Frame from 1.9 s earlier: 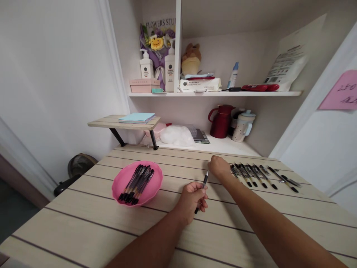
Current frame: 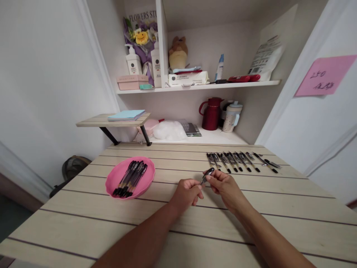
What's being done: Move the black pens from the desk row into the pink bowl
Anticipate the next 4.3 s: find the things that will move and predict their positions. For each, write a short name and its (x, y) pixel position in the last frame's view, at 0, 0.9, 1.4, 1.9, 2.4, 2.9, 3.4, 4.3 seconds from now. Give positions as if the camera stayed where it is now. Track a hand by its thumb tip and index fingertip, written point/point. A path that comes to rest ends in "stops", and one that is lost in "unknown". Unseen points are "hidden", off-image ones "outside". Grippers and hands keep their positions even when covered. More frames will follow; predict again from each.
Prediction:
black gel pen: (201, 184) (149, 157) (135, 176) hidden hidden hidden hidden hidden
black gel pen: (216, 162) (216, 162) (216, 162) (216, 162) (217, 165) (186, 173) (190, 175) (211, 185)
clear pen cap with black clip: (209, 173) (155, 148) (140, 166) hidden hidden hidden hidden hidden
left hand: (203, 187)/(205, 190) (152, 161)/(154, 160) (140, 172)/(138, 174) (207, 183)/(207, 184) (202, 181)/(202, 181) (182, 166)/(183, 166) (192, 171)/(193, 170) (209, 186)/(213, 191)
right hand: (206, 176)/(205, 175) (204, 182)/(203, 184) (202, 186)/(203, 190) (213, 171)/(218, 173) (213, 170)/(216, 170) (191, 180)/(191, 185) (214, 162)/(212, 164) (218, 169)/(216, 171)

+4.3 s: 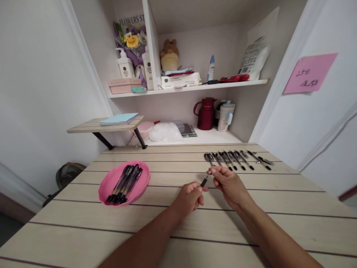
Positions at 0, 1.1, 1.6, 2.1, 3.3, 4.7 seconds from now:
black gel pen: (199, 189) (198, 189) (199, 189) (199, 189) (189, 187) (197, 188)
clear pen cap with black clip: (206, 157) (206, 157) (206, 157) (206, 157) (206, 157) (218, 165)
small silver pen tip: (209, 173) (206, 178) (207, 177) (207, 177) (194, 167) (204, 172)
left hand: (203, 188)/(208, 192) (202, 190)/(204, 197) (203, 189)/(207, 194) (203, 189)/(208, 193) (196, 180)/(198, 181) (200, 186)/(205, 187)
right hand: (211, 170)/(210, 172) (204, 177)/(209, 183) (206, 177)/(206, 177) (207, 178)/(207, 177) (209, 154)/(210, 157) (217, 167)/(218, 164)

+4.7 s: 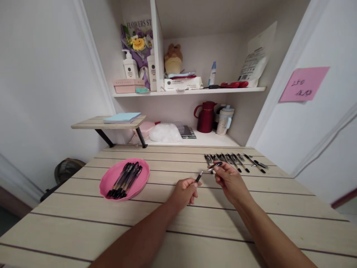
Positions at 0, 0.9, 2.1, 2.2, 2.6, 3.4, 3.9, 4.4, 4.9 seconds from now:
black gel pen: (195, 185) (196, 184) (129, 178) (133, 178) hidden hidden hidden hidden hidden
black gel pen: (211, 167) (211, 167) (211, 167) (211, 167) (211, 167) (211, 167) (188, 173) (188, 183) (192, 186)
clear pen cap with black clip: (216, 165) (203, 175) (135, 167) hidden hidden hidden hidden hidden hidden
small silver pen tip: hidden hidden hidden hidden hidden hidden (213, 167) (208, 170) (203, 174)
left hand: (197, 184)/(202, 186) (199, 188)/(201, 191) (133, 178)/(133, 180) (136, 179)/(135, 180) (137, 181)/(136, 180) (148, 168)/(146, 170) (184, 173)/(185, 174) (190, 176)/(190, 177) (196, 181)/(196, 181)
right hand: (215, 167)/(215, 165) (200, 178)/(203, 180) (198, 185)/(199, 188) (198, 186)/(199, 189) (198, 186)/(198, 189) (204, 174)/(205, 178) (193, 180)/(195, 187) (213, 167)/(211, 165) (203, 173)/(203, 177)

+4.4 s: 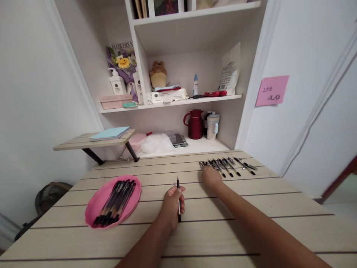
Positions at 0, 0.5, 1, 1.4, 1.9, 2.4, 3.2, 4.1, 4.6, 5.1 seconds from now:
black gel pen: (178, 199) (183, 202) (191, 202) (193, 202) (192, 201) (191, 201) (190, 201) (189, 203) (178, 202) (176, 197)
clear pen cap with black clip: (201, 165) (201, 165) (201, 165) (201, 165) (201, 165) (201, 165) (201, 165) (201, 165) (199, 173) (198, 181)
small silver pen tip: (201, 180) (196, 185) (200, 184) (199, 187) (198, 188) (198, 187) (198, 188) (198, 190) (185, 180) (183, 178)
left hand: (183, 189)/(184, 190) (189, 194)/(190, 194) (196, 202)/(199, 202) (197, 204)/(200, 205) (196, 203)/(201, 205) (197, 203)/(201, 205) (198, 203)/(202, 204) (198, 205)/(202, 207) (187, 192)/(192, 192) (184, 188)/(189, 188)
right hand: (206, 175)/(204, 173) (196, 184)/(196, 188) (199, 182)/(201, 181) (196, 185)/(198, 180) (196, 187)/(195, 184) (199, 183)/(197, 187) (198, 188)/(196, 188) (197, 188)/(200, 192) (201, 165)/(203, 167) (200, 168)/(199, 166)

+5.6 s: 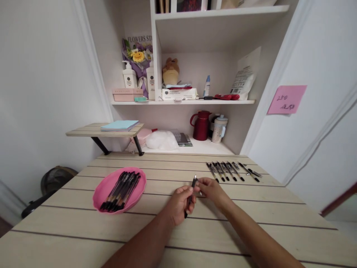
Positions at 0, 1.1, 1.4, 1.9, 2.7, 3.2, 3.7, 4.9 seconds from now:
black gel pen: (190, 197) (197, 197) (196, 193) (123, 171) (124, 185) hidden hidden hidden
black gel pen: (214, 173) (214, 173) (214, 173) (214, 173) (214, 173) (215, 173) (185, 191) (196, 197)
clear pen cap with black clip: (200, 188) (203, 188) (200, 183) (129, 161) hidden hidden hidden hidden
left hand: (193, 188)/(198, 189) (198, 199)/(202, 204) (196, 196)/(199, 200) (125, 173)/(128, 171) (130, 175)/(131, 173) (206, 202)/(209, 202) (185, 182)/(187, 183) (201, 193)/(203, 197)
right hand: (196, 182)/(197, 185) (200, 186)/(200, 188) (202, 183)/(199, 186) (201, 187)/(199, 191) (199, 188)/(199, 194) (216, 178)/(216, 179) (200, 185)/(202, 189) (207, 181)/(207, 182)

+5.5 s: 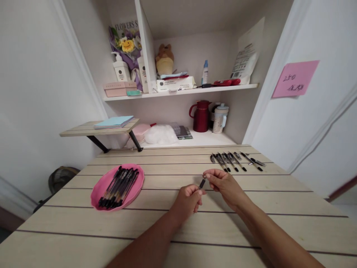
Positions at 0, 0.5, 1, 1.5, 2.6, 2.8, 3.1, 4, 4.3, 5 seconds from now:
clear pen cap with black clip: (213, 159) (213, 159) (213, 159) (213, 159) (213, 159) (213, 159) (213, 159) (207, 164) (202, 172) (199, 179)
right hand: (206, 175)/(205, 175) (205, 178)/(204, 179) (206, 179)/(207, 181) (206, 180)/(204, 179) (206, 180)/(204, 180) (207, 177)/(204, 172) (213, 157)/(214, 159) (206, 167)/(204, 164) (201, 175)/(202, 175) (196, 183)/(204, 187)

